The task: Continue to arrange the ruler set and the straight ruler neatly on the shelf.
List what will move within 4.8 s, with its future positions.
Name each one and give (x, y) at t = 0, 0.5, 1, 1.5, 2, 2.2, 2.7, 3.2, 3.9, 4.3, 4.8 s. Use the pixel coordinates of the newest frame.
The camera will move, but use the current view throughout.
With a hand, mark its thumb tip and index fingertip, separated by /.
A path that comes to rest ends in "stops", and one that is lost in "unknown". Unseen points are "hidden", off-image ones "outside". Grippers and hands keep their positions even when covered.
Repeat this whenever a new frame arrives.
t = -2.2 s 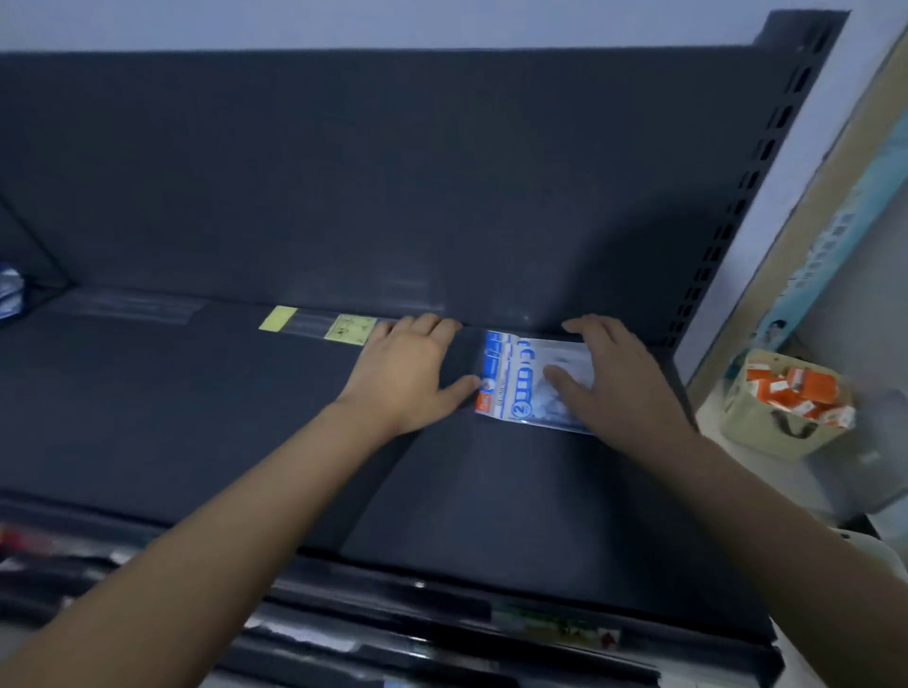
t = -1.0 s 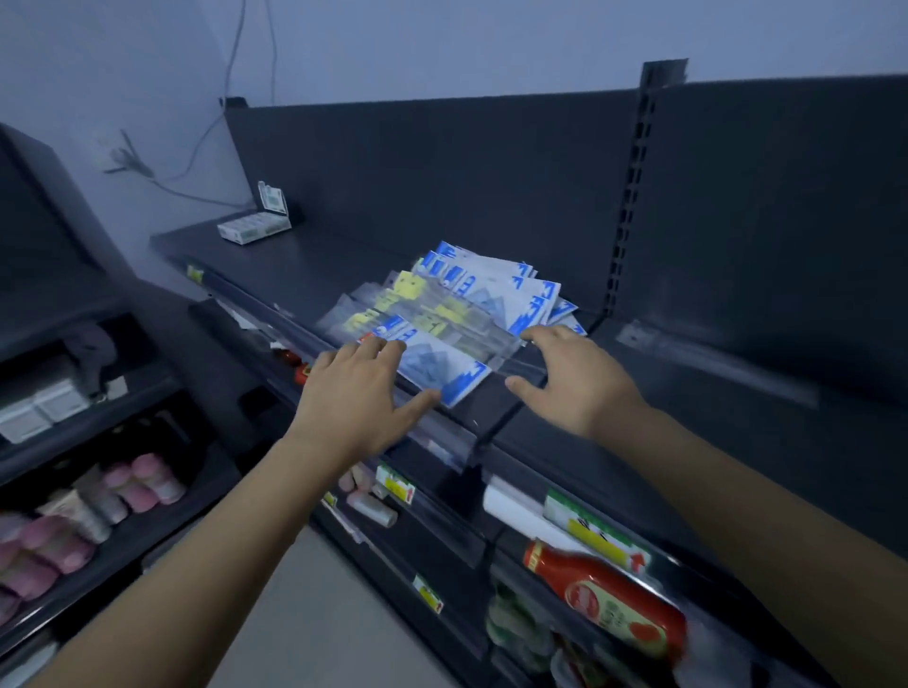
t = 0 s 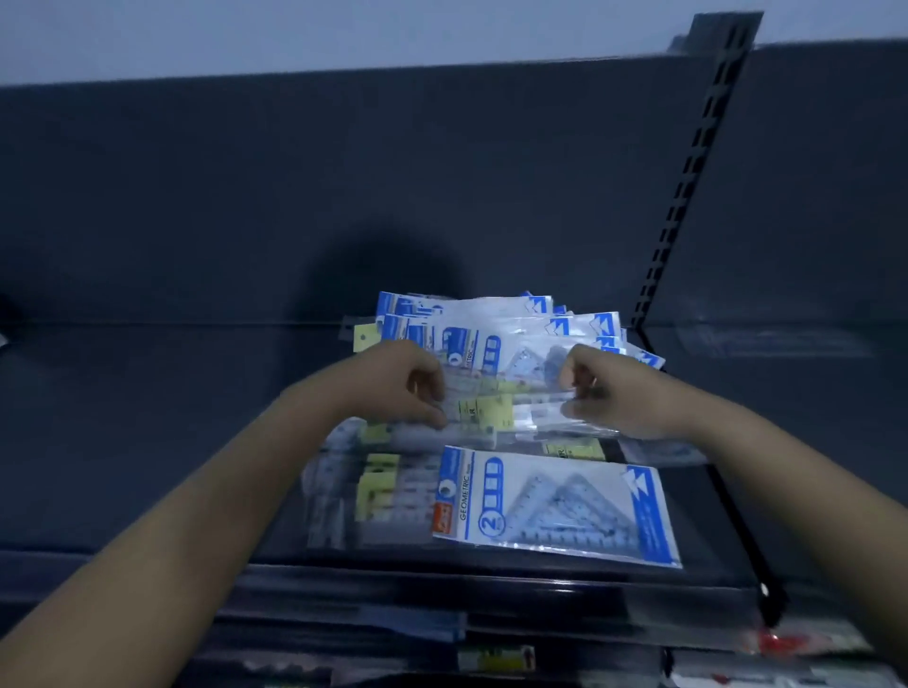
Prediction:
ruler in sleeve with yellow labels: (497, 413) (501, 377) (513, 362) (560, 362) (760, 394) outside outside (848, 416) (829, 409) (829, 409) (873, 403)
clear ruler in plain sleeve: hidden (431, 404) (432, 378) (458, 341) (649, 335) (757, 348) (785, 357) (768, 351) (765, 351) (787, 349) (769, 351)
left hand: (447, 425)/(439, 405) (410, 414)/(410, 386) (404, 390)/(397, 355) (436, 340)/(433, 340) (635, 335)/(644, 328) (761, 352)/(774, 341) (812, 349)/(811, 338) (788, 346)/(784, 329) (782, 351)/(779, 340) (799, 348)/(781, 346) (824, 406)/(804, 394)
right hand: (562, 407)/(570, 393) (587, 370)/(581, 365) (586, 363)/(588, 368) (646, 368)/(648, 371) (869, 406)/(870, 410) outside outside outside (854, 355)/(830, 337) (894, 366)/(883, 359) outside

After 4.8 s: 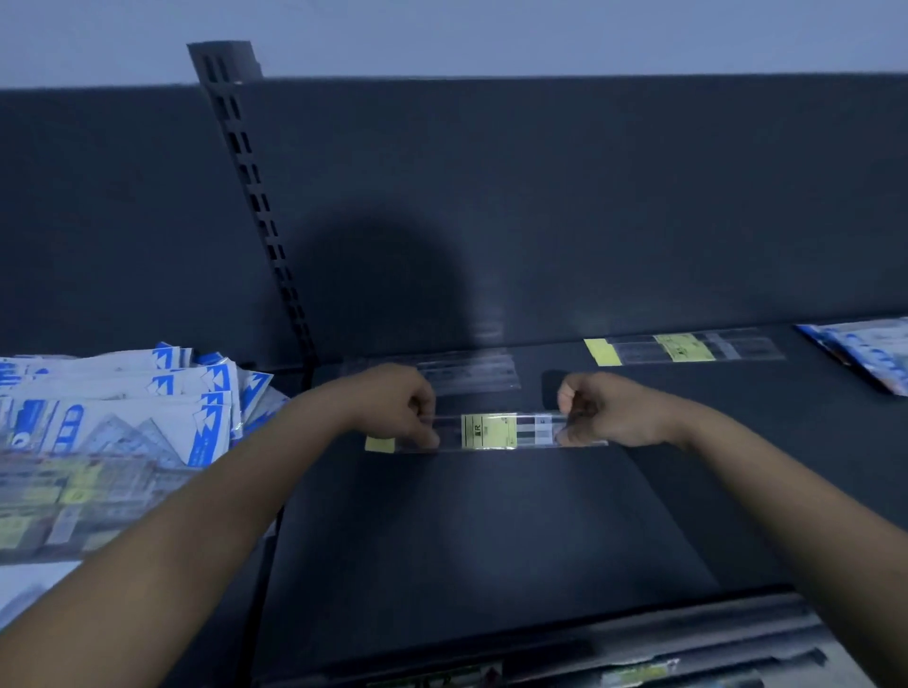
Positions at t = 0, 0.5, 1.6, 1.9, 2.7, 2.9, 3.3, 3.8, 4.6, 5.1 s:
ruler in sleeve with yellow labels: (488, 431) (663, 385) (695, 357) stops
clear ruler in plain sleeve: hidden hidden hidden hidden (36, 474) (36, 474) (38, 471) (2, 463) (5, 439) (257, 391)
clear ruler in plain sleeve: hidden hidden hidden hidden hidden hidden (20, 500) (1, 497) (53, 479) (275, 444)
left hand: (439, 441)/(424, 430) (571, 369)/(577, 365) (628, 354)/(623, 351) (670, 377)/(627, 353) outside outside outside outside outside (207, 384)/(224, 387)
right hand: (559, 443)/(565, 420) (744, 392)/(755, 368) (759, 357)/(751, 344) (738, 359)/(731, 328) (106, 525)/(120, 473) (79, 518)/(112, 466) (71, 513)/(82, 454) outside/(17, 482) (99, 464)/(98, 459) (339, 440)/(330, 448)

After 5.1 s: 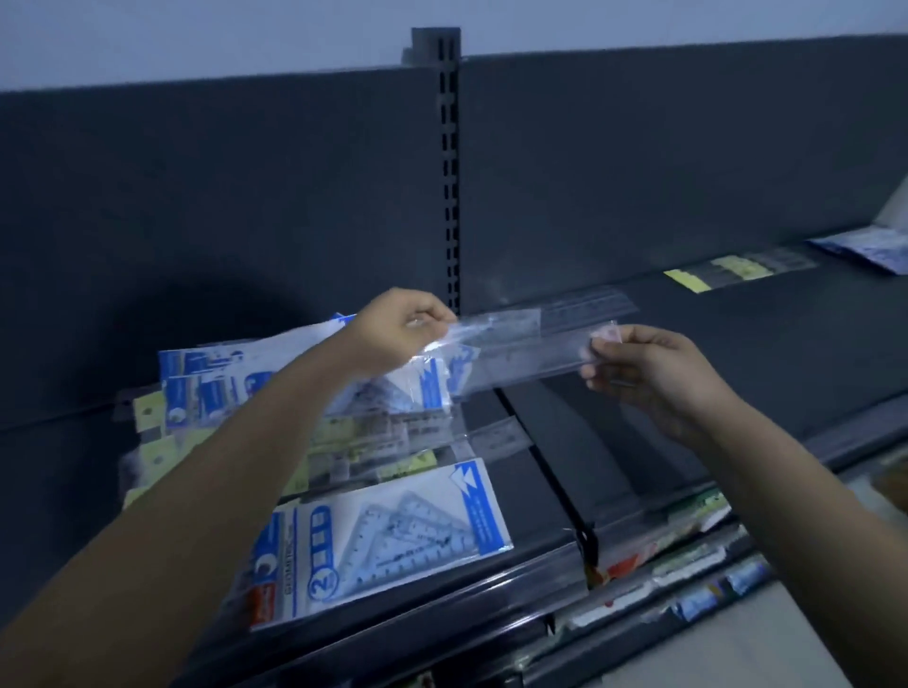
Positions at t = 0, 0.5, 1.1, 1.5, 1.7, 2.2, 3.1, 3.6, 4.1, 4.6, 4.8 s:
clear ruler in plain sleeve: (465, 332) (575, 315) (580, 311) (579, 315) (579, 315) (579, 315) hidden hidden hidden hidden hidden
clear ruler in plain sleeve: (522, 360) (627, 332) (604, 340) (584, 346) (582, 345) (580, 334) (570, 329) stops
clear ruler in plain sleeve: hidden hidden hidden hidden hidden hidden hidden (345, 429) (308, 440) (288, 422) (265, 408)
ruler in sleeve with yellow labels: hidden hidden hidden hidden hidden hidden hidden (351, 456) (351, 456) (329, 466) (339, 451)
left hand: (445, 325)/(454, 327) (572, 304)/(578, 304) (573, 324)/(552, 301) (544, 343)/(537, 323) (532, 344)/(532, 322) (561, 346)/(541, 321) (535, 335)/(488, 313) (317, 450)/(300, 415) (307, 455)/(280, 440) (278, 436)/(244, 446) (247, 424)/(243, 432)
right hand: (591, 341)/(594, 344) (695, 300)/(693, 304) (657, 308)/(654, 294) (644, 312)/(652, 310) (642, 316)/(649, 317) (628, 317)/(630, 308) (584, 313)/(579, 285) (367, 446)/(379, 406) (343, 451)/(364, 392) (336, 469)/(365, 402) (351, 449)/(371, 417)

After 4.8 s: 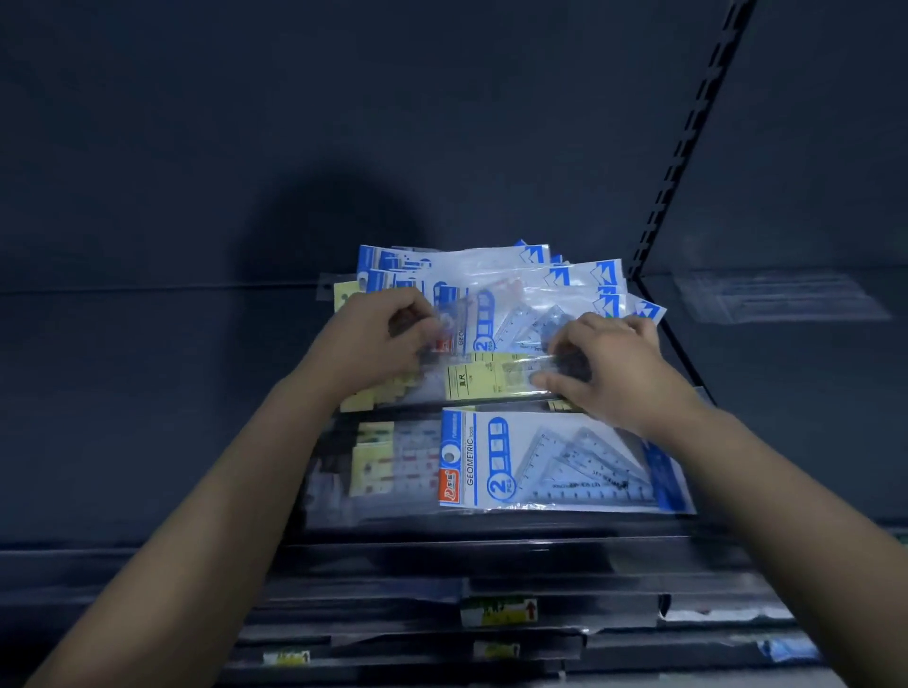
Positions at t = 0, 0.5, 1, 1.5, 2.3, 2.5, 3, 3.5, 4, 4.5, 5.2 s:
clear ruler in plain sleeve: (461, 315) (562, 207) (850, 305) (827, 310) (801, 321) stops
ruler in sleeve with yellow labels: (480, 379) (610, 319) (881, 379) (841, 386) (906, 328) outside outside outside outside outside outside
left hand: (440, 325)/(435, 332) (503, 228)/(514, 240) (823, 294)/(827, 305) (818, 297)/(811, 301) outside outside outside outside outside outside (500, 357)/(459, 326)
right hand: (529, 374)/(549, 349) (729, 296)/(736, 305) outside outside outside outside outside outside outside outside (605, 320)/(591, 274)

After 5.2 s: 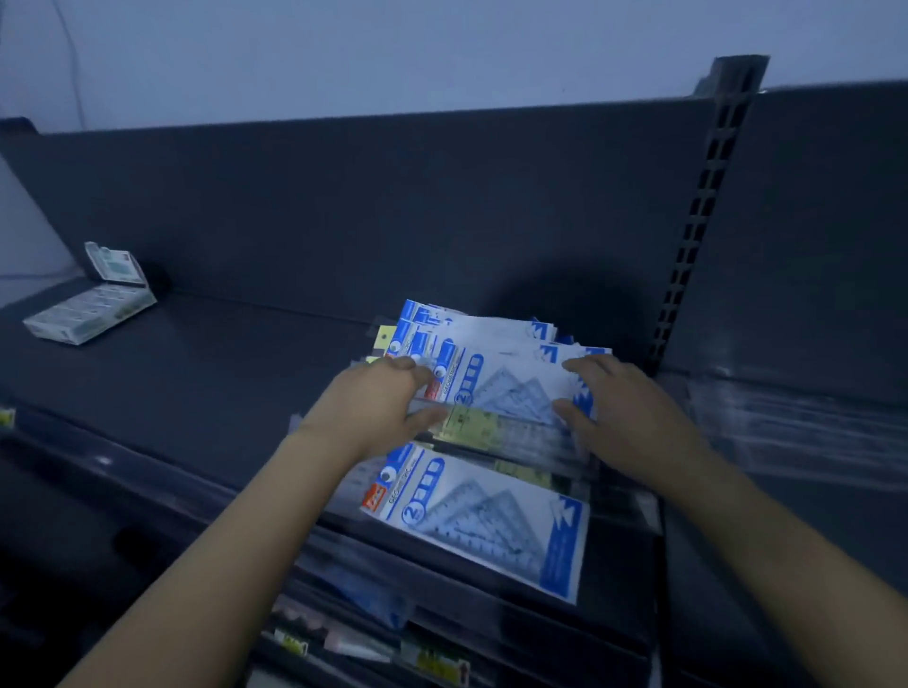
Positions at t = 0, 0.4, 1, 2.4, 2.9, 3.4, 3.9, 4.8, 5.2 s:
blue and white triangle ruler set pack: (508, 387) (497, 391) (439, 369) (447, 290) (627, 413) outside outside outside outside
ruler in sleeve with yellow labels: (475, 428) (475, 428) (475, 428) (518, 402) (663, 527) outside outside hidden hidden
left hand: (450, 407)/(435, 376) (465, 372)/(460, 353) (410, 339)/(406, 337) (430, 269)/(435, 270) (619, 380)/(628, 382) outside outside outside outside
right hand: (555, 398)/(564, 356) (522, 400)/(544, 369) (497, 384)/(535, 355) (572, 407)/(554, 403) (752, 572)/(739, 558) outside outside unknown

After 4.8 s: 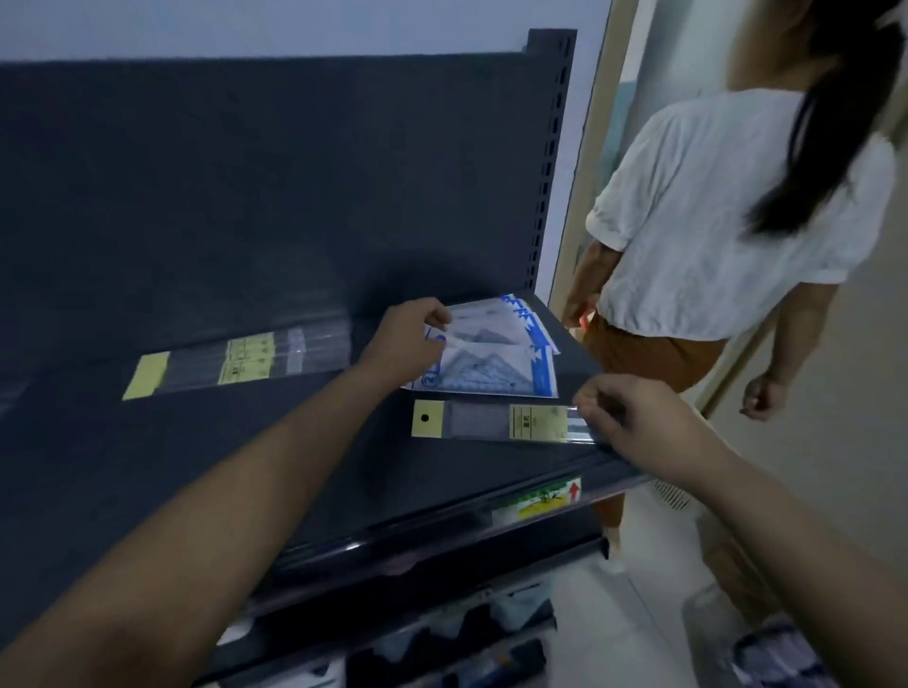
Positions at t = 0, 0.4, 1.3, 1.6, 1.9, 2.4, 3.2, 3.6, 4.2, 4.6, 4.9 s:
ruler in sleeve with yellow labels: (532, 423) (524, 421) (226, 389) (233, 375) (230, 376) (124, 374) hidden hidden hidden hidden hidden
left hand: (438, 344)/(445, 325) (429, 345)/(431, 333) (181, 384)/(180, 385) (187, 372)/(188, 365) (176, 375)/(177, 370) (9, 408)/(9, 363) outside outside outside outside outside
right hand: (582, 407)/(577, 415) (565, 403)/(556, 405) (283, 374)/(293, 370) (300, 370)/(316, 358) (301, 364)/(315, 356) (56, 363)/(107, 318) outside outside outside outside outside

